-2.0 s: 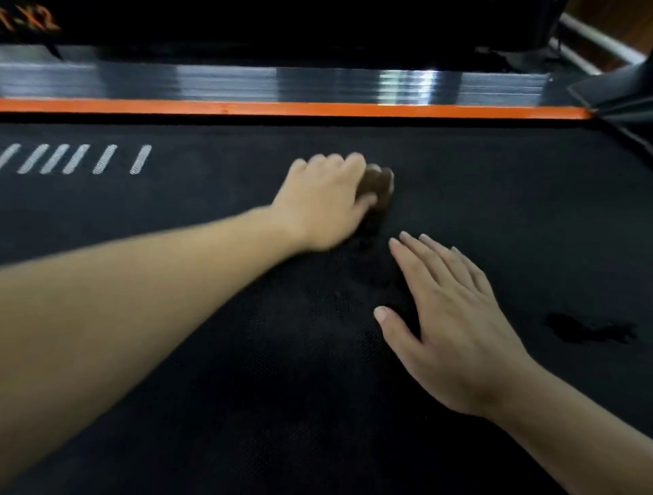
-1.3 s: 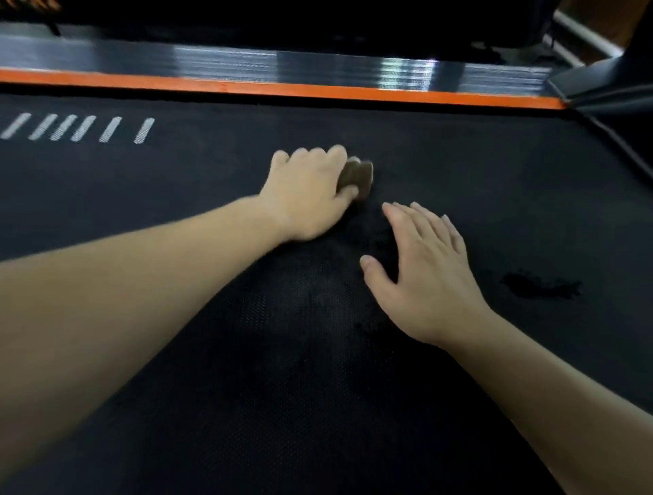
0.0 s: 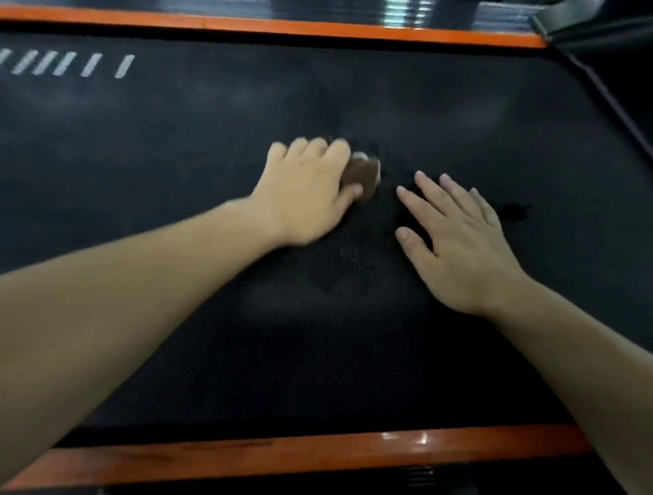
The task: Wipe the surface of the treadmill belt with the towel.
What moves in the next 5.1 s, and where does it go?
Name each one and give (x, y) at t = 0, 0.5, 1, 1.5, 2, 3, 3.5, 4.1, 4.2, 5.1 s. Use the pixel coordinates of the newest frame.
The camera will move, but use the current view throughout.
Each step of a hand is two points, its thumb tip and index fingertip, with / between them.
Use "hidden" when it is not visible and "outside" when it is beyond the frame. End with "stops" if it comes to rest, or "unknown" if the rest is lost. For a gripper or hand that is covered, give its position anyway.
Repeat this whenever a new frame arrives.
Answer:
small folded brown towel: (360, 175) (380, 205) (376, 142) (354, 89) (342, 57) (390, 164) (380, 87) (329, 59) (362, 46) (371, 89)
left hand: (356, 181)/(334, 161) (372, 211)/(350, 191) (369, 148)/(351, 133) (350, 97)/(332, 80) (340, 63)/(322, 49) (408, 172)/(400, 141) (309, 150)/(313, 126) (313, 149)/(311, 126) stops
right hand: (402, 227)/(403, 183) (414, 209)/(404, 175) (414, 205)/(404, 169) (397, 183)/(393, 150) (397, 186)/(394, 152) (407, 181)/(430, 118) (371, 94)/(377, 84) (317, 69)/(327, 57) (350, 52)/(366, 45) (360, 97)/(377, 95)

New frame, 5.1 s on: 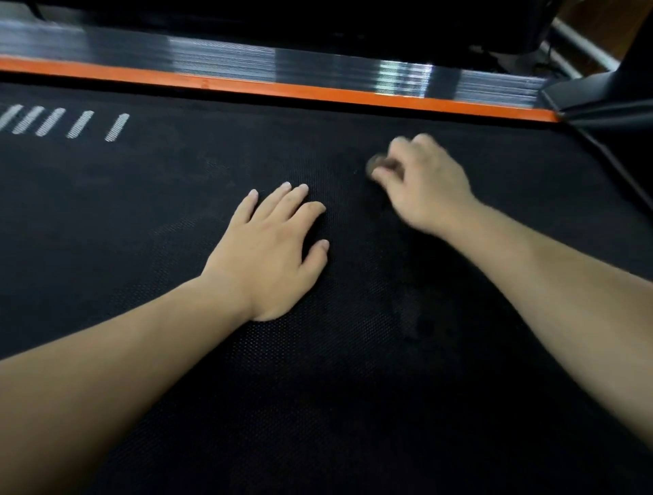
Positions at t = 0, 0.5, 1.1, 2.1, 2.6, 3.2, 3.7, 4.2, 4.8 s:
small folded brown towel: (385, 164) (393, 213) (404, 244) (473, 298) (521, 279) (507, 237) (488, 199) (438, 203) (467, 131)
left hand: (325, 238)/(321, 203) (324, 241)/(319, 206) (322, 241)/(321, 210) (352, 271)/(347, 233) (419, 266)/(400, 225) (419, 268)/(401, 226) (421, 268)/(400, 225) (420, 266)/(402, 223) (424, 264)/(404, 219)
right hand: (374, 172)/(391, 170) (390, 223)/(408, 219) (394, 248)/(414, 245) (466, 305)/(484, 298) (506, 284)/(529, 285) (491, 241)/(513, 240) (475, 202)/(492, 197) (427, 215)/(430, 200) (459, 131)/(465, 126)

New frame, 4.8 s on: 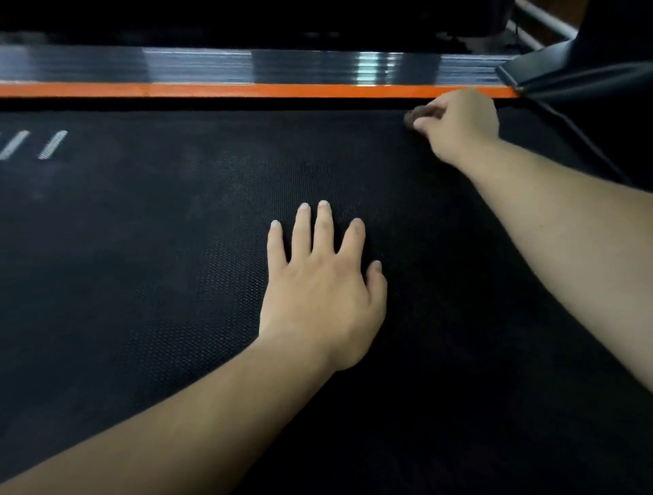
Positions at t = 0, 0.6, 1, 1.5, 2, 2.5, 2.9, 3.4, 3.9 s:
small folded brown towel: (422, 114) (408, 121) (447, 129) (492, 130) (457, 186) (499, 231) (514, 291) (601, 298) (578, 299)
left hand: (376, 256)/(355, 211) (376, 257)/(355, 210) (381, 259)/(357, 214) (379, 261)/(356, 216) (377, 260)/(355, 217) (376, 261)/(355, 219) (377, 261)/(355, 221) (422, 270)/(407, 237) (469, 280)/(434, 231)
right hand: (413, 115)/(420, 109) (399, 129)/(406, 122) (435, 137)/(445, 132) (479, 134)/(497, 134) (449, 191)/(462, 193) (494, 240)/(503, 240) (508, 303)/(507, 288) (582, 301)/(588, 304) (571, 315)/(570, 297)

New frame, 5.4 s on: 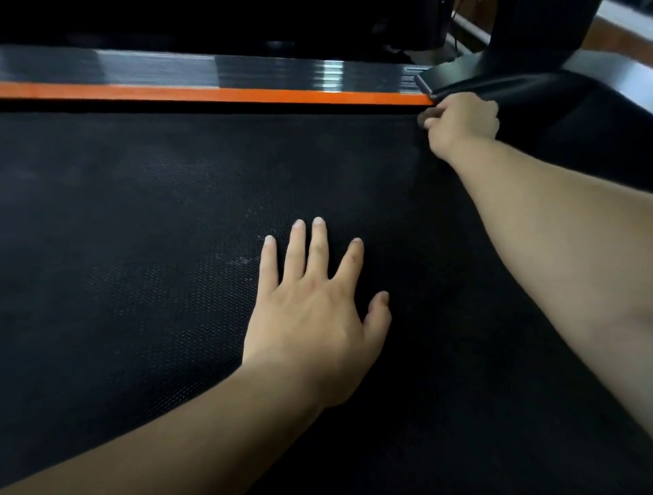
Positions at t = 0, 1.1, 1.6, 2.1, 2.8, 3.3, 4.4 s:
small folded brown towel: (431, 115) (462, 161) (493, 195) (525, 269) (557, 326) (588, 436) (342, 428)
left hand: (385, 288)/(358, 223) (386, 289)/(356, 230) (385, 292)/(355, 235) (384, 293)/(354, 237) (376, 295)/(356, 250) (369, 431)/(365, 333) outside/(174, 372)
right hand: (427, 115)/(433, 113) (456, 168)/(455, 149) (489, 202)/(493, 188) (515, 271)/(541, 264) (528, 327)/(554, 329) (557, 451)/(606, 458) (314, 454)/(352, 423)

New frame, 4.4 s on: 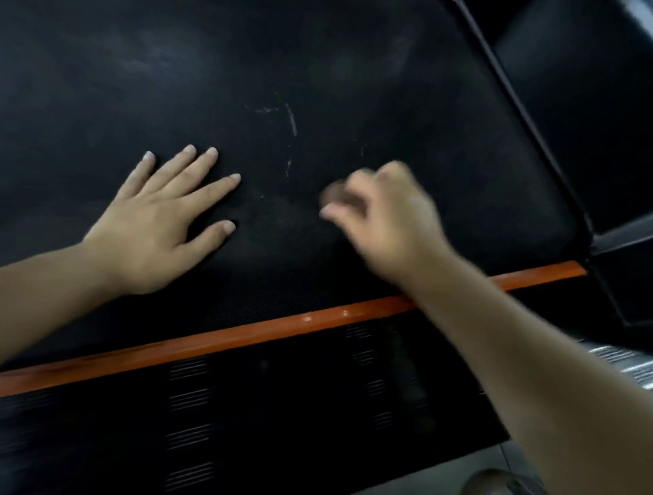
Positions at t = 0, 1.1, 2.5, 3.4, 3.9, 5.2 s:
small folded brown towel: (343, 197) (300, 179) (79, 272) outside (82, 247) outside
left hand: (226, 220)/(233, 173) (201, 218)/(220, 178) outside/(4, 223) outside outside outside
right hand: (327, 207)/(348, 199) (278, 189)/(301, 187) (74, 271)/(87, 289) outside/(21, 201) (61, 246)/(99, 247) outside

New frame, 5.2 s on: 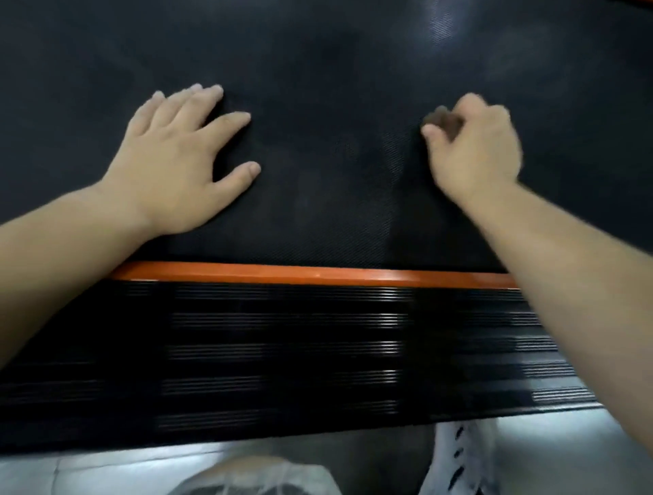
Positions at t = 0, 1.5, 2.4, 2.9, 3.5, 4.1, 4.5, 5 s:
small folded brown towel: (444, 122) (346, 147) (212, 99) (132, 152) outside (2, 70) outside outside
left hand: (253, 164)/(240, 113) (226, 151)/(219, 98) outside/(20, 96) outside/(12, 99) outside outside outside outside
right hand: (425, 124)/(448, 121) (323, 155)/(349, 153) (188, 99)/(225, 105) (117, 156)/(146, 161) outside/(5, 155) outside/(25, 81) outside outside

